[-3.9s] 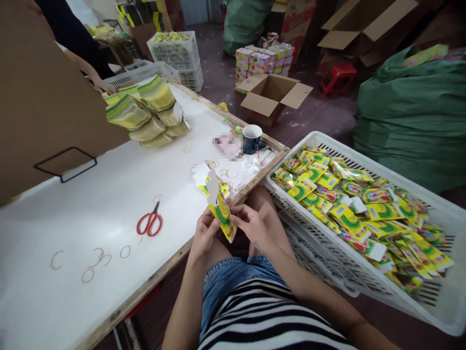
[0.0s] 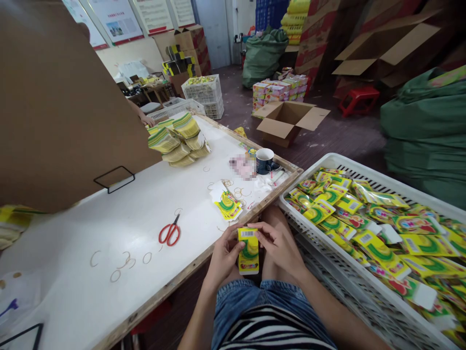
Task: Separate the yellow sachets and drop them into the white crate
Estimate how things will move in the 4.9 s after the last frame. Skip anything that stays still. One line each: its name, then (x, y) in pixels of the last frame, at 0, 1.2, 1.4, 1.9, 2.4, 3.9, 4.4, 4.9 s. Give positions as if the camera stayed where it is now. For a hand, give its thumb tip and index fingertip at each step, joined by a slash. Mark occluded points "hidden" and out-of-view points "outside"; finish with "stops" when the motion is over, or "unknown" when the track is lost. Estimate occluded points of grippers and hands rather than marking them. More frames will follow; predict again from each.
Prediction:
yellow sachet: (227, 204) (227, 204) (227, 204) (223, 204) (223, 224) (239, 241) (242, 241) (254, 240)
left hand: (246, 243)/(244, 226) (227, 219)/(228, 209) (231, 221)/(233, 213) (231, 222)/(233, 215) (221, 223)/(231, 215) (243, 243)/(238, 222) (245, 242)/(242, 222) (253, 237)/(248, 218)

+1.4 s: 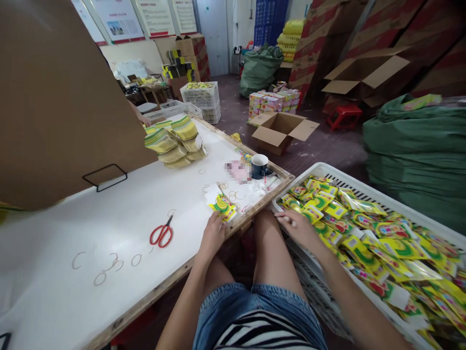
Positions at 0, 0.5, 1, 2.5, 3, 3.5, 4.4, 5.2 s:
yellow sachet: (222, 205) (219, 205) (220, 224) (235, 241) (237, 241) (249, 240) hidden hidden
yellow sachet: hidden hidden hidden (222, 206) (222, 206) (222, 206) (222, 205) (226, 225)
left hand: (225, 224)/(227, 216) (226, 224)/(227, 218) (217, 224)/(226, 216) (238, 244)/(233, 224) (240, 244)/(237, 223) (248, 238)/(243, 220) (230, 225)/(231, 218) (224, 226)/(229, 224)
right hand: (279, 217)/(275, 217) (231, 205)/(230, 203) (231, 223)/(231, 219) (248, 223)/(241, 222) (243, 234)/(240, 222) (256, 227)/(252, 220) (234, 205)/(233, 203) (231, 230)/(234, 231)

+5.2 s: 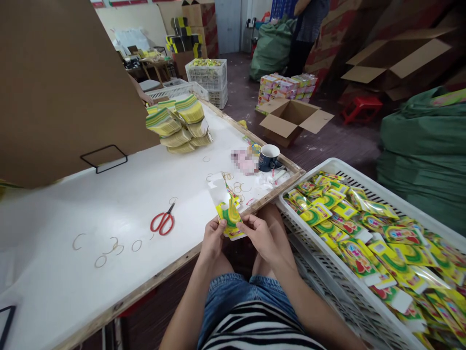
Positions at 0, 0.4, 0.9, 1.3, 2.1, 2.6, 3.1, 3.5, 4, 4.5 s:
yellow sachet: (230, 219) (231, 221) (236, 225) (241, 235) (243, 237) (244, 238) (256, 241) hidden hidden hidden
yellow sachet: hidden hidden hidden (227, 196) (227, 196) (227, 196) (227, 196) (227, 196) (224, 197) (235, 219)
left hand: (228, 220)/(233, 218) (226, 217)/(227, 212) (234, 224)/(225, 211) (240, 235)/(231, 212) (240, 238)/(241, 218) (244, 238)/(241, 216) (256, 241)/(251, 219) (232, 220)/(229, 206) (233, 221)/(232, 212) (234, 225)/(238, 213)
right hand: (236, 224)/(238, 225) (237, 226)/(240, 229) (241, 226)/(242, 227) (246, 224)/(242, 209) (251, 226)/(243, 216) (248, 229)/(243, 217) (257, 225)/(250, 218) (314, 207)/(316, 202) (236, 198)/(236, 195) (245, 222)/(246, 218)

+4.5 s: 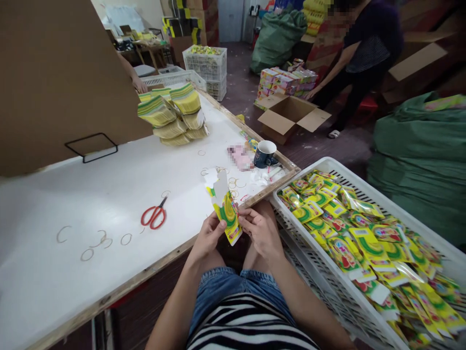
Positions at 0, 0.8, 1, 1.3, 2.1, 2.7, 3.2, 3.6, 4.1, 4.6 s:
yellow sachet: (228, 216) (239, 225) (235, 225) (232, 234) (226, 241) (227, 243) (229, 239) (233, 234) (238, 237) (238, 247)
left hand: (226, 222)/(232, 210) (233, 232)/(238, 219) (232, 228)/(237, 216) (223, 223)/(237, 216) (222, 232)/(236, 224) (228, 235)/(239, 225) (230, 232)/(237, 221) (228, 221)/(230, 218) (233, 234)/(226, 210) (235, 240)/(230, 215)
right hand: (238, 219)/(239, 215) (245, 224)/(244, 223) (240, 226)/(241, 223) (238, 227)/(234, 211) (235, 226)/(235, 215) (234, 231)/(240, 223) (234, 233)/(236, 225) (239, 219)/(237, 221) (243, 224)/(240, 210) (245, 219)/(241, 207)

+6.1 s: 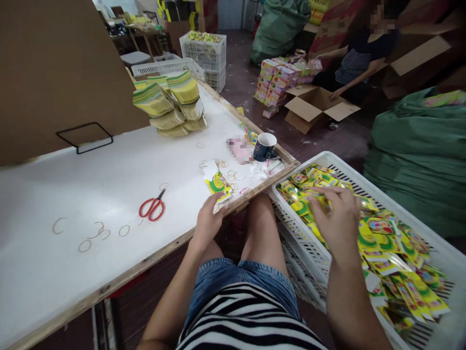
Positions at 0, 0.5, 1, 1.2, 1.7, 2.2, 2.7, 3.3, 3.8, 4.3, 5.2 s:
yellow sachet: (218, 185) (218, 185) (218, 185) (214, 183) (216, 195) (219, 201) (227, 211) (231, 214) (233, 213) (235, 215) hidden
left hand: (228, 207)/(227, 195) (224, 205)/(223, 197) (223, 205)/(223, 198) (223, 205)/(223, 198) (208, 198)/(212, 193) (217, 200)/(220, 199) (226, 214)/(220, 198) (229, 218)/(226, 200) (231, 216)/(229, 199) (236, 218)/(232, 200) (221, 204)/(223, 198)

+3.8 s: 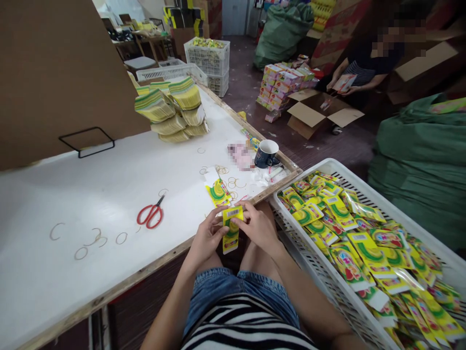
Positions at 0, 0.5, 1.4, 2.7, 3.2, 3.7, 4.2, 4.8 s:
yellow sachet: (218, 192) (218, 192) (215, 191) (222, 222) (223, 230) (228, 240) (225, 230) (240, 224)
left hand: (231, 227)/(229, 208) (235, 230)/(232, 210) (221, 212)/(224, 206) (221, 218)/(210, 200) (225, 228)/(218, 204) (228, 237)/(221, 208) (226, 228)/(222, 211) (233, 224)/(224, 205)
right hand: (234, 219)/(233, 207) (238, 215)/(233, 209) (224, 190)/(223, 190) (228, 218)/(229, 201) (234, 219)/(231, 202) (238, 216)/(236, 211) (232, 220)/(228, 208) (233, 216)/(233, 203)

